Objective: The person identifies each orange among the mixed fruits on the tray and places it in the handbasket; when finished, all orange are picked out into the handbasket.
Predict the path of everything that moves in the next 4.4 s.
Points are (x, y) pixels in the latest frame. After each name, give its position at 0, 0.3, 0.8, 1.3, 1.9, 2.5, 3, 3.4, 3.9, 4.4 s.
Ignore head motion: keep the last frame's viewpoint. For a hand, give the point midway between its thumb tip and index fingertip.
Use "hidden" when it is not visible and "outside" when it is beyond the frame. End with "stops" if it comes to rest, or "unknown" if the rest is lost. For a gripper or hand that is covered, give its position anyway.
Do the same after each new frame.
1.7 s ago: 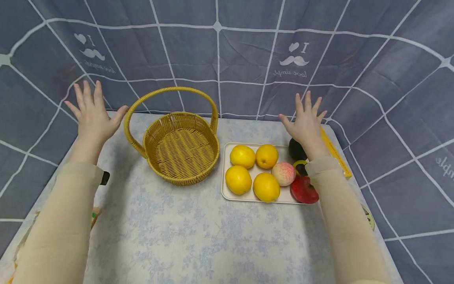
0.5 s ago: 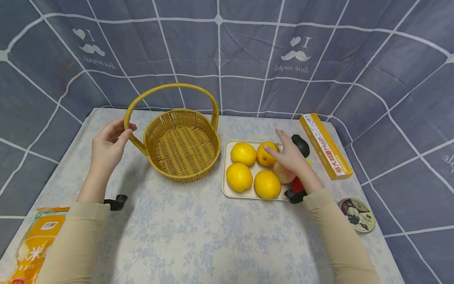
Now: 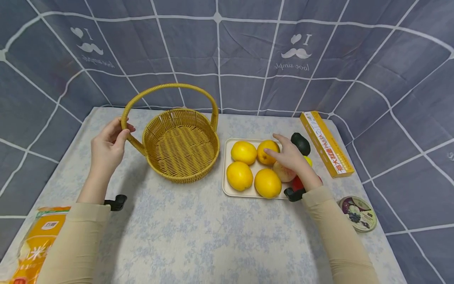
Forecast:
orange: (268, 152) (268, 152) (268, 152) (268, 152) (249, 139) (178, 139) (166, 138) (162, 138) (181, 142) (181, 142)
right hand: (267, 141) (266, 143) (266, 145) (267, 146) (250, 133) (177, 133) (163, 132) (162, 134) (168, 129) (224, 135)

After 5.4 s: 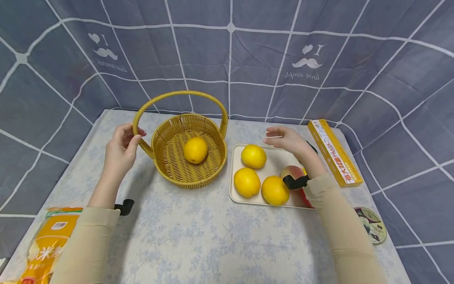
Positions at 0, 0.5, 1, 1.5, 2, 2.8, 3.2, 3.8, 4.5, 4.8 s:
orange: (253, 157) (253, 157) (253, 157) (253, 157) (252, 153) (222, 146) (199, 156) (186, 170) (186, 170) (190, 169)
right hand: (263, 135) (255, 138) (251, 149) (252, 155) (251, 150) (224, 144) (200, 154) (184, 168) (189, 166) (210, 163)

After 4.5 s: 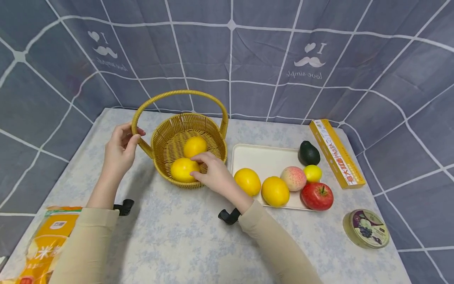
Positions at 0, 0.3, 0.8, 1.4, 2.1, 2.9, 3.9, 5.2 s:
orange: (275, 191) (275, 191) (275, 191) (275, 191) (274, 190) (275, 190) (222, 151) (207, 150)
right hand: (188, 166) (210, 164) (259, 170) (275, 184) (272, 192) (274, 191) (223, 148) (205, 146)

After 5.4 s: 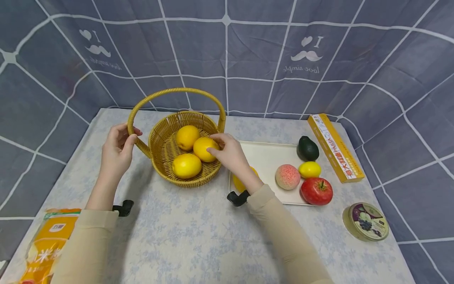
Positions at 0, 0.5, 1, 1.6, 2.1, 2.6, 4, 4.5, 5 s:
orange: (242, 181) (242, 181) (242, 181) (242, 181) (245, 181) (243, 181) (178, 139) (167, 145) (169, 154)
right hand: (207, 143) (241, 152) (250, 165) (247, 173) (245, 177) (244, 177) (177, 134) (163, 140) (170, 146)

